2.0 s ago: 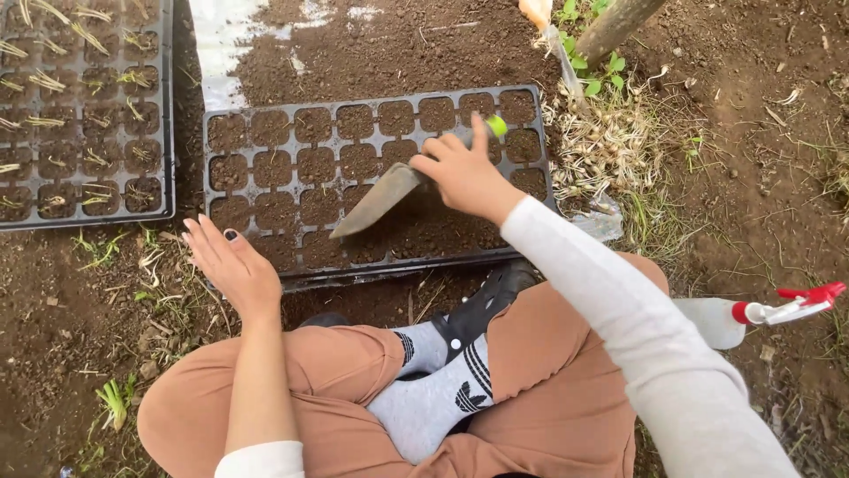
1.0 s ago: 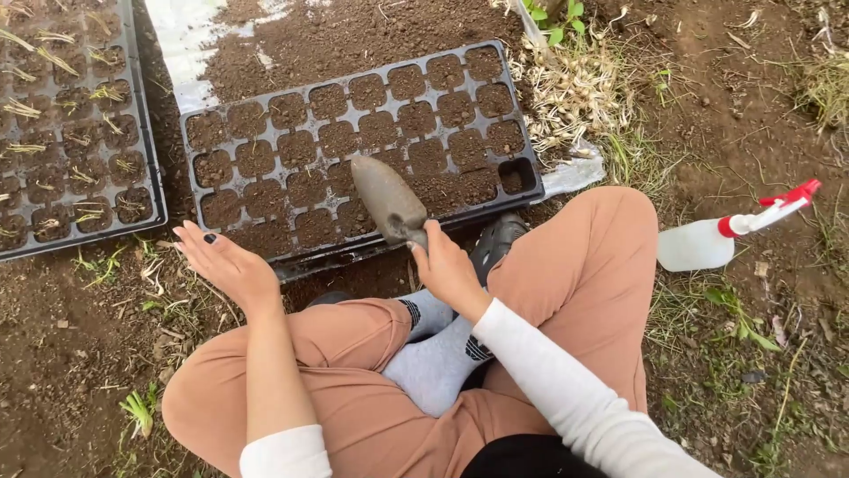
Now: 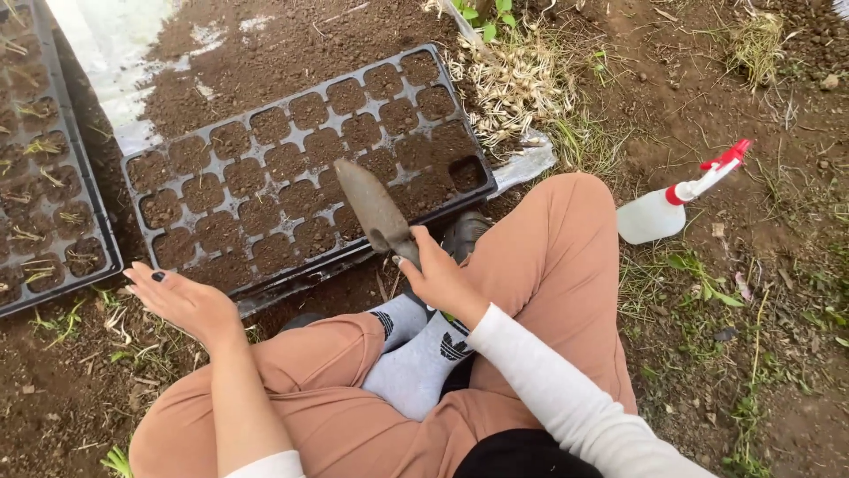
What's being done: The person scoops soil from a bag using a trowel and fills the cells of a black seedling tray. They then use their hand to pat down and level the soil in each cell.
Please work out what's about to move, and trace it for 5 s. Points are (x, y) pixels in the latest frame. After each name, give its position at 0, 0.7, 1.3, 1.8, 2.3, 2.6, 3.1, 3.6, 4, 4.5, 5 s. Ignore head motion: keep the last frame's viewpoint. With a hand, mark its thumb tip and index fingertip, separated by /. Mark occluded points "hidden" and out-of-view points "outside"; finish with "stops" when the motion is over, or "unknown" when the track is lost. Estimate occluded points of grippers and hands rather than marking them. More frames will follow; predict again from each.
metal garden trowel with gray and green handle: (393, 236) (464, 163) (475, 201) (467, 213) (341, 215) (421, 203) (389, 194) (452, 193) (478, 134) (495, 162) (439, 120)
left hand: (160, 279)/(134, 264) (164, 277)/(136, 264) (165, 277)/(137, 264) (164, 280)/(137, 269) (154, 283)/(132, 276) (155, 281)/(130, 273) (161, 284)/(136, 275) (160, 285)/(136, 275) (162, 285)/(136, 276) (164, 287)/(134, 280) (166, 293)/(133, 288)
right hand: (401, 260)/(404, 241) (461, 186)/(466, 179) (466, 219)/(476, 223) (456, 234)/(466, 237) (349, 241)/(357, 222) (429, 217)/(442, 203) (390, 211)/(399, 208) (452, 214)/(463, 209) (492, 140)/(502, 159) (501, 165)/(510, 172) (445, 110)/(463, 132)

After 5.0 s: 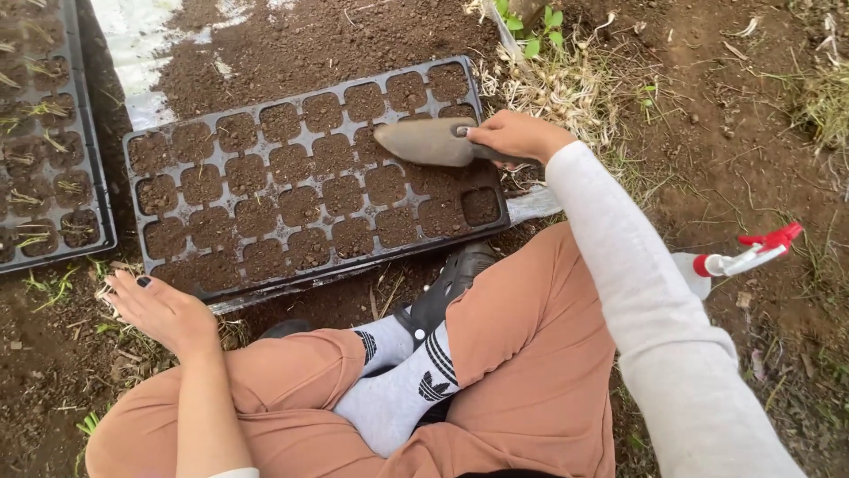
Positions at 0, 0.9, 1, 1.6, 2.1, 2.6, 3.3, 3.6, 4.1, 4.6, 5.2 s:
metal garden trowel with gray and green handle: (459, 143) (507, 164) (532, 185) (516, 208) (644, 209) (626, 264) stops
left hand: (148, 285)/(118, 273) (150, 284)/(116, 272) (153, 281)/(118, 269) (220, 267)/(180, 243) (508, 209)/(475, 175) (502, 200)/(450, 171) (382, 227)/(336, 213) (377, 238)/(377, 224) (470, 220)/(435, 188) (425, 222)/(374, 206) (513, 218)/(504, 181)
right hand: (468, 134)/(483, 160) (510, 157)/(543, 177) (538, 174)/(569, 198) (513, 199)/(546, 212) (643, 218)/(613, 248) (617, 299)/(610, 313) (623, 295)/(617, 312) (627, 298)/(621, 314) (616, 309)/(620, 312) (624, 304)/(615, 311) (614, 314)/(621, 316)

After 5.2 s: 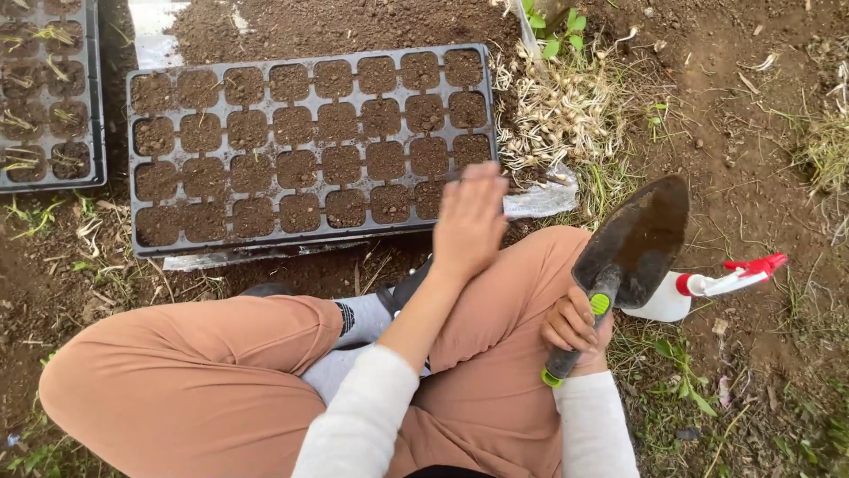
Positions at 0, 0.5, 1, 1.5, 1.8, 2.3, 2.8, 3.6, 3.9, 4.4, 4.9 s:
left hand: (508, 213)/(504, 175) (509, 229)/(495, 187) (518, 226)/(505, 182) (511, 222)/(484, 181) (464, 180)/(423, 142) (475, 183)/(445, 142) (520, 197)/(488, 150) (377, 130)/(337, 99) (321, 127)/(275, 95) (266, 146)/(232, 119) (196, 148)/(158, 116)
right hand: (592, 317)/(598, 320) (589, 316)/(595, 318) (587, 316)/(596, 317) (590, 319)/(598, 317) (591, 318)/(599, 319) (588, 322)/(597, 321) (590, 325)/(599, 326) (607, 307)/(596, 324) (610, 306)/(599, 320) (608, 299)/(596, 313) (624, 305)/(607, 314)

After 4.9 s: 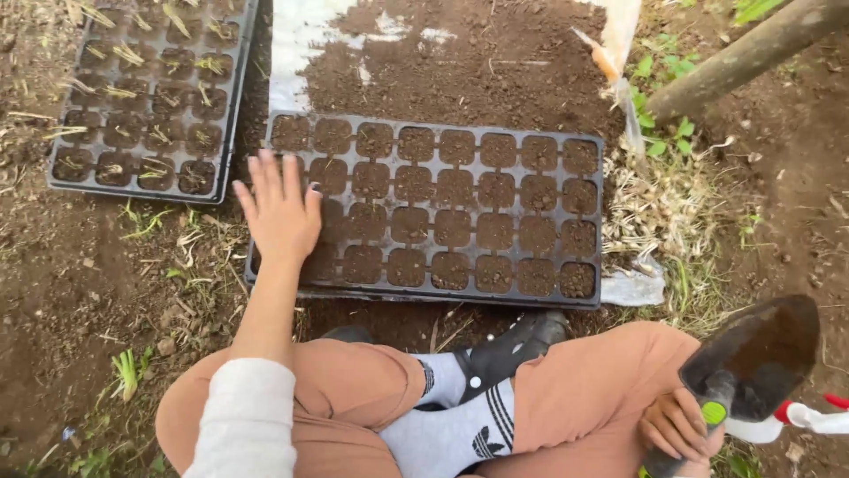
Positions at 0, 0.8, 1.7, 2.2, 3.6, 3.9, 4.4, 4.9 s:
left hand: (313, 187)/(285, 152) (335, 145)/(298, 110) (455, 165)/(419, 122) (503, 172)/(473, 131) (613, 248)/(590, 199) (536, 231)/(532, 191) (319, 191)/(298, 160) (385, 181)/(382, 144)
right hand: (724, 425)/(703, 430) (706, 421)/(696, 431) (703, 434)/(690, 437) (704, 436)/(686, 432) (708, 456)/(688, 464) (708, 448)/(698, 440) (709, 427)/(700, 433) (713, 425)/(701, 431)

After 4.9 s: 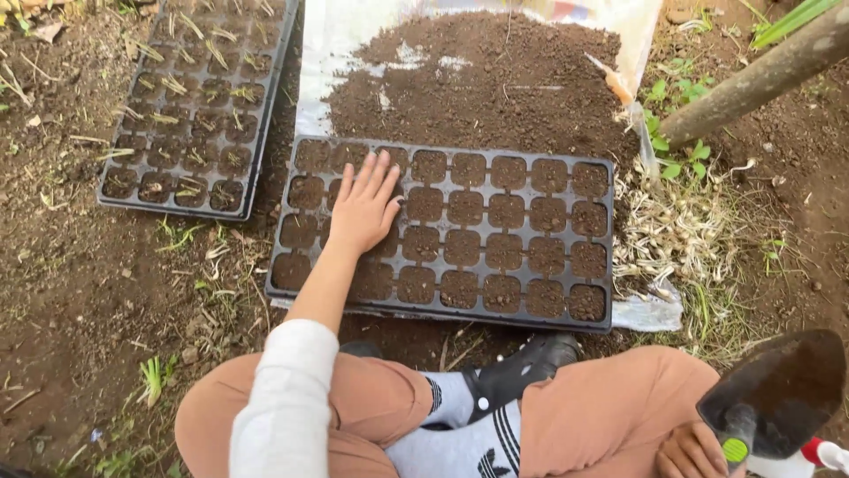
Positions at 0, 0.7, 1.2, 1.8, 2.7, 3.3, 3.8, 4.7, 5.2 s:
metal garden trowel with gray and green handle: (748, 414) (751, 419) (749, 414) (752, 407) (746, 397) (740, 399) (744, 408) (741, 397) (740, 398)
left hand: (400, 201)/(397, 165) (355, 161)/(360, 161) (284, 209)/(265, 179) (311, 217)/(284, 227) (346, 252)/(321, 213) (340, 281)/(300, 246) (365, 283)/(345, 248) (415, 315)/(401, 257) (448, 327)/(436, 264)
right hand: (737, 460)/(723, 466) (735, 460)/(724, 464) (733, 451)/(725, 457) (747, 455)/(731, 449) (729, 431)/(722, 443) (725, 421)/(712, 441) (727, 431)/(713, 448) (724, 418)/(712, 438) (726, 422)/(713, 436)

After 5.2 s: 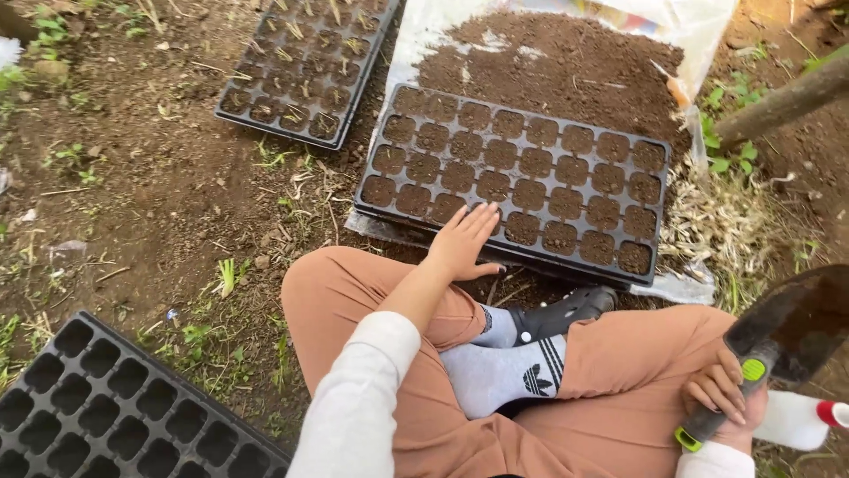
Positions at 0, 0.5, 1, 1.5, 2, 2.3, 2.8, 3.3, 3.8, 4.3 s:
metal garden trowel with gray and green handle: (772, 345) (769, 348) (771, 354) (772, 356) (773, 354) (765, 358) (766, 358) (759, 359) (756, 359) (767, 363)
left hand: (502, 269)/(498, 214) (516, 266)/(502, 213) (551, 274)/(532, 223) (595, 282)/(565, 236) (619, 306)/(595, 248) (655, 313)/(631, 253) (658, 266)/(631, 226) (625, 251)/(598, 207) (577, 234)/(547, 191) (523, 204)/(493, 178)
right hand: (756, 366)/(742, 381) (755, 367)/(740, 385) (754, 375)/(737, 392) (744, 379)/(736, 389) (739, 391)/(750, 394) (729, 399)/(739, 398) (740, 398)/(743, 399) (741, 384)/(727, 399) (745, 394)/(724, 400) (752, 388)/(734, 403)

